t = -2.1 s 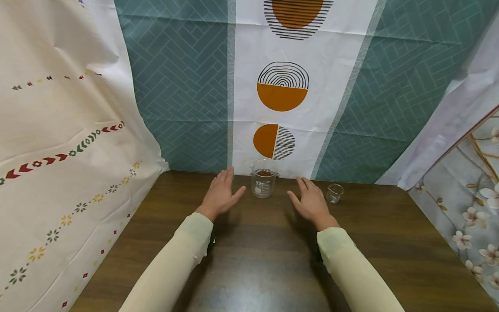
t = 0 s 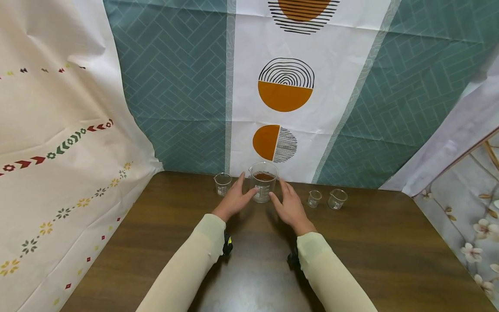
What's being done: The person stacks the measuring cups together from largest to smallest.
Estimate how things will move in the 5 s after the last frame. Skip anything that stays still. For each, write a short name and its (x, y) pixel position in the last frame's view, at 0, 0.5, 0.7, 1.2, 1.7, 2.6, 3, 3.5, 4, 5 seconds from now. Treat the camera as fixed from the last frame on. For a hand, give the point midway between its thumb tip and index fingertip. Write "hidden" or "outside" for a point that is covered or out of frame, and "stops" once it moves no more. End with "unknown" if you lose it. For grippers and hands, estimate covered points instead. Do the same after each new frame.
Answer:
right hand: (274, 185) (274, 183) (273, 183) (272, 182) (269, 180) (268, 177) (267, 176) (266, 177) (266, 179) (266, 186)

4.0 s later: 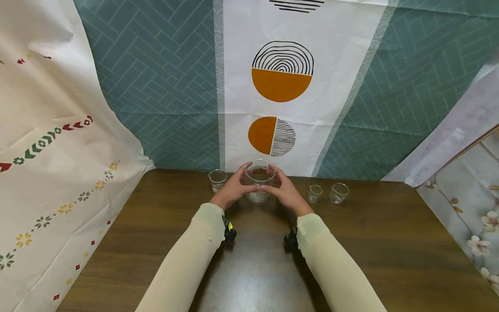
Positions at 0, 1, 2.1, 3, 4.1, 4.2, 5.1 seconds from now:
large clear glass beaker: (259, 181) (259, 189) (251, 206) (242, 222) (242, 232) stops
left hand: (254, 174) (254, 181) (243, 200) (233, 215) (232, 226) (232, 226) (240, 225)
right hand: (263, 175) (263, 183) (257, 201) (249, 216) (248, 225) stops

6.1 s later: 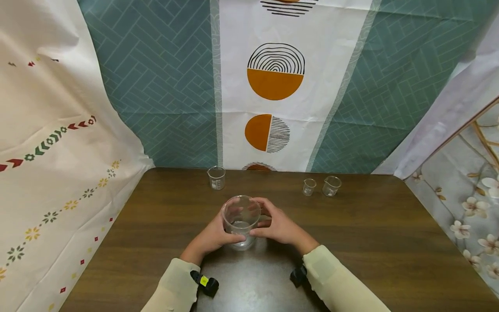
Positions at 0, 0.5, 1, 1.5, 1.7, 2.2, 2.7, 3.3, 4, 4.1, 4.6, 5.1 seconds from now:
right hand: (248, 216) (252, 213) (257, 202) (254, 192) (252, 191) (245, 186) (239, 185) (232, 183) (226, 180) (226, 179) (222, 177) (217, 174)

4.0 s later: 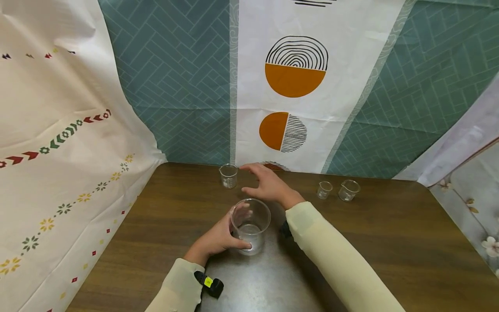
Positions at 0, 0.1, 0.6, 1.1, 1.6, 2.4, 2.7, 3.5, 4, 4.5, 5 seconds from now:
medium clear glass beaker: (228, 176) (228, 176) (228, 176) (228, 176) (228, 176) (228, 176) (228, 175) (229, 175) (232, 175) (237, 173) (245, 171)
right hand: (239, 179) (239, 179) (234, 176) (229, 173) (225, 171) (218, 171) (218, 171) (220, 171) (223, 171) (228, 168) (237, 168)

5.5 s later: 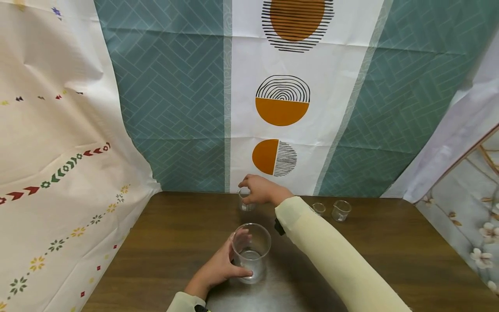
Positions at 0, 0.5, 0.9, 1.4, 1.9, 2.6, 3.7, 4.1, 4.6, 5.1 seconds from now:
medium clear glass beaker: (247, 198) (251, 199) (252, 200) (252, 201) (252, 202) (251, 203) (252, 205) (252, 208) (253, 212) (252, 217)
right hand: (238, 194) (241, 194) (243, 195) (243, 196) (242, 197) (242, 197) (242, 201) (242, 202) (243, 208) (242, 214)

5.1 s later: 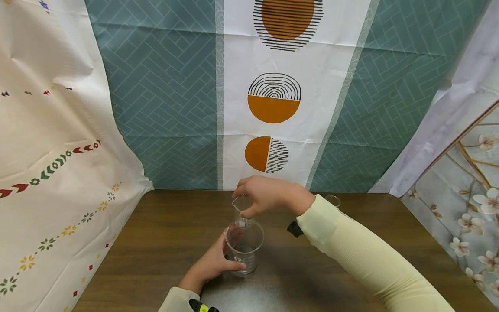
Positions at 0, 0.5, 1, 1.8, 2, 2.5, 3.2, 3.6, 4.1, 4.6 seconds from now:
medium clear glass beaker: (245, 211) (245, 216) (245, 221) (245, 233) (245, 235) (244, 238) (243, 242) stops
right hand: (235, 208) (236, 214) (236, 219) (236, 229) (235, 232) (235, 236) (234, 241) (233, 245) stops

